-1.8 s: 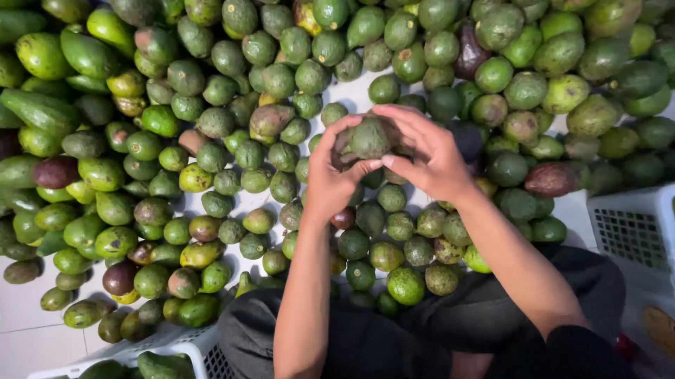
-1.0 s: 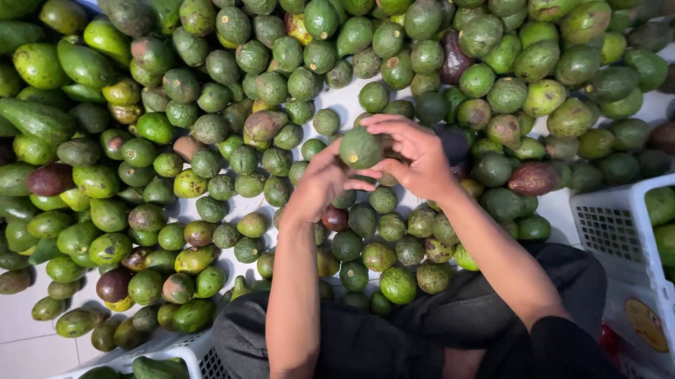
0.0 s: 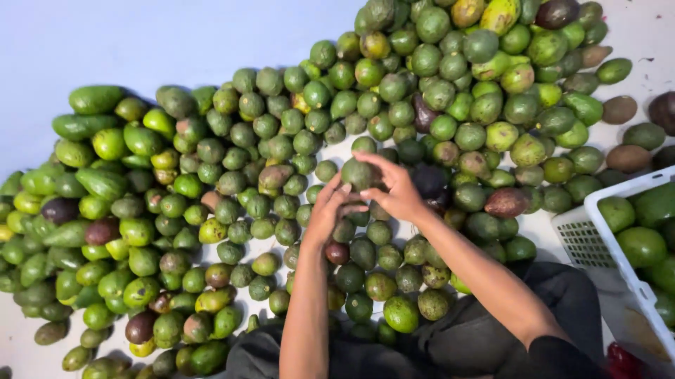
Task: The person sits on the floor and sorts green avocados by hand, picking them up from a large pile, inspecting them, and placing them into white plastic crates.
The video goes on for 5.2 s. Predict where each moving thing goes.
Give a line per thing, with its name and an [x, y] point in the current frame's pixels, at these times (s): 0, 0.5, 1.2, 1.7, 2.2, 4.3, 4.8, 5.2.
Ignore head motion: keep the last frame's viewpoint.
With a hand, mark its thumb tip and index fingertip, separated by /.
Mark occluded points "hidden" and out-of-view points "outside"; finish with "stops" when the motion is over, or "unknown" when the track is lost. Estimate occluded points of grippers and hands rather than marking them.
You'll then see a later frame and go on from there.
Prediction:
round dark green avocado: [359, 174] [346, 184] [352, 175] [359, 176] [354, 176] hidden hidden hidden
left hand: [349, 186]/[350, 166] [353, 200]/[342, 166] [364, 192]/[337, 158] [372, 190]/[341, 152] [359, 189]/[341, 161] unknown
right hand: [357, 193]/[356, 155] [360, 178]/[357, 168] [366, 178]/[357, 160] [372, 173]/[359, 167] [362, 182]/[358, 162] [426, 148]/[426, 133] [381, 162]/[379, 144] [363, 181]/[354, 158]

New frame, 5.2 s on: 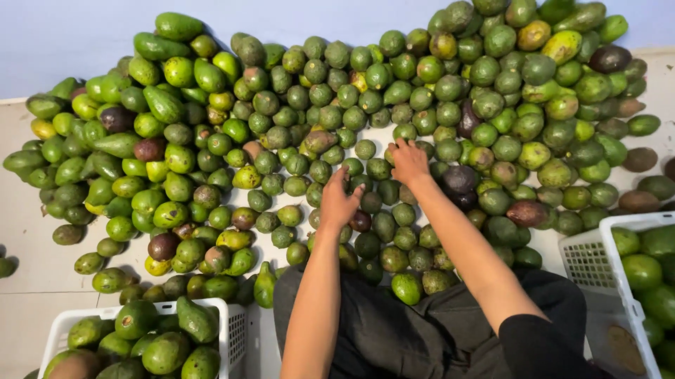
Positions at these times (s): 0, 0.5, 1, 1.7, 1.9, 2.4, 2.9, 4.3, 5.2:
green avocado with brown patch: [392, 155] [407, 141] [421, 156] [425, 153] [421, 160] [418, 165] [429, 164] [434, 159] [427, 162]
left hand: [361, 187]/[347, 168] [396, 164]/[383, 140] [424, 175]/[412, 137] [409, 167]/[408, 142] [401, 153]/[415, 159] [411, 182]/[411, 143] [419, 181]/[418, 154] [414, 172]/[411, 143] [427, 181]/[414, 146]
right hand: [394, 170]/[390, 147] [409, 147]/[412, 129] [423, 164]/[428, 143] [416, 165]/[428, 137] [411, 175]/[424, 146] [424, 177]/[422, 158] [417, 185]/[432, 152] [423, 173]/[440, 146] [433, 169]/[433, 148]

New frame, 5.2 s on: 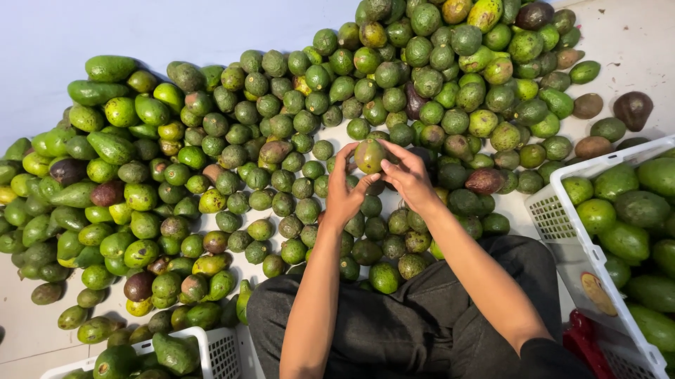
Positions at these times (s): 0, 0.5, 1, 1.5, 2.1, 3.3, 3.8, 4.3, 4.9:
right hand: [380, 161]/[378, 139] [377, 162]/[373, 143] [377, 162]/[371, 144] [376, 162]/[370, 144] [377, 164]/[373, 144] [412, 141]/[403, 127] [411, 144]/[401, 130] [409, 146]/[400, 133] [406, 146]/[400, 136]

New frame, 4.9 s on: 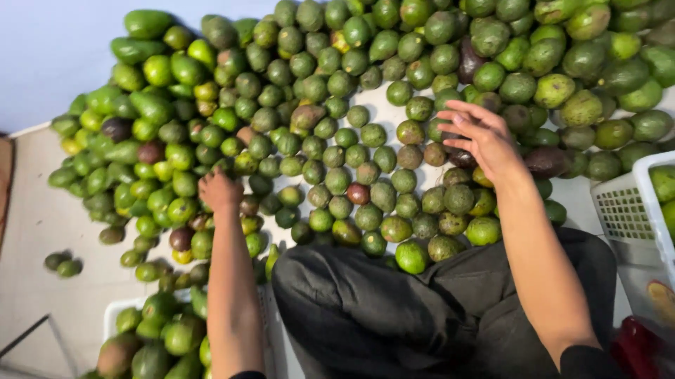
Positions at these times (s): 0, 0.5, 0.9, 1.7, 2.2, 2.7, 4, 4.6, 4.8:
smooth green pear-shaped avocado: hidden [224, 167] [270, 90] [406, 108] [406, 115] [410, 117] [406, 108] [416, 111] [411, 113]
left hand: [237, 185]/[219, 172] [222, 166]/[216, 152] [289, 97]/[257, 70] [417, 126]/[394, 95] [397, 111]/[407, 114] [409, 141]/[403, 95] [411, 133]/[395, 90] [419, 127]/[403, 100] [421, 125]/[395, 93]
right hand: [453, 117]/[447, 104] [437, 116]/[445, 98] [391, 107]/[394, 73] [410, 119]/[418, 88] [405, 138]/[408, 97] [413, 132]/[413, 97] [411, 128]/[422, 90] [402, 126]/[417, 94] [402, 126]/[415, 92]

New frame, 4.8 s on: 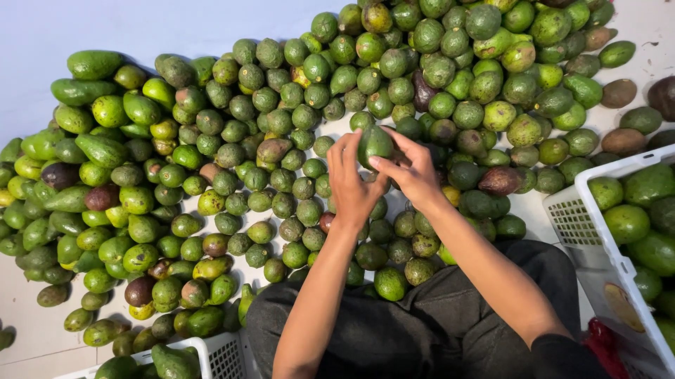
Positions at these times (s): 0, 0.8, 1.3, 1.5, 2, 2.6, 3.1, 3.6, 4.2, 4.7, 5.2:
smooth green pear-shaped avocado: [376, 147] [372, 144] [373, 145] [368, 146] [373, 149] [604, 125] outside hidden hidden hidden hidden
left hand: [386, 158]/[358, 131] [380, 163]/[356, 126] [388, 166]/[354, 121] [386, 165]/[352, 123] [378, 164]/[365, 127] [348, 149]/[318, 118] [323, 148]/[298, 125] [315, 149]/[291, 127] [294, 136]/[266, 120] [243, 136]/[224, 131] [246, 133]/[230, 128]
right hand: [368, 160]/[377, 128] [370, 161]/[381, 122] [389, 149]/[373, 135] [388, 147]/[377, 139] [377, 152]/[373, 131] [594, 130]/[617, 107] outside outside [428, 174]/[427, 151] [371, 107]/[385, 102] [364, 89]/[383, 62]

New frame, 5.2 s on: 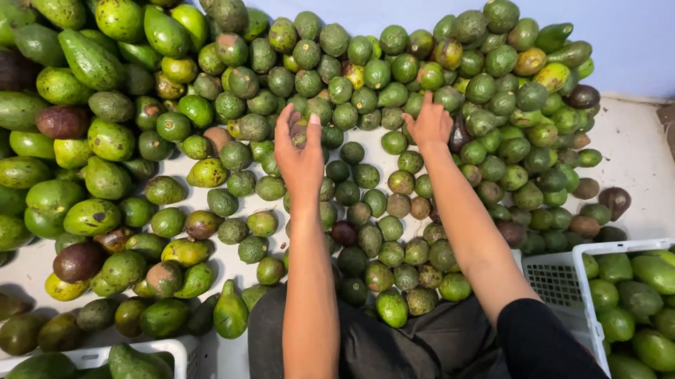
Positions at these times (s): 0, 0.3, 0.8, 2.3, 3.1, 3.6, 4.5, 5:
small round green avocado: hidden [425, 122] [426, 168] [431, 174] [445, 168] [436, 166] [442, 172] [438, 176]
left hand: [316, 121]/[292, 108] [335, 123]/[313, 109] [424, 170]/[420, 139] [430, 195]/[439, 152] [438, 186]/[439, 148] [442, 185]/[433, 147] [448, 199]/[447, 146] [444, 194]/[453, 156]
right hand: [403, 115]/[429, 98] [406, 117]/[424, 101] [429, 184]/[436, 138] [449, 180]/[437, 165] [438, 191]/[460, 153] [440, 180]/[443, 155] [455, 169]/[434, 163] [449, 173]/[439, 160]

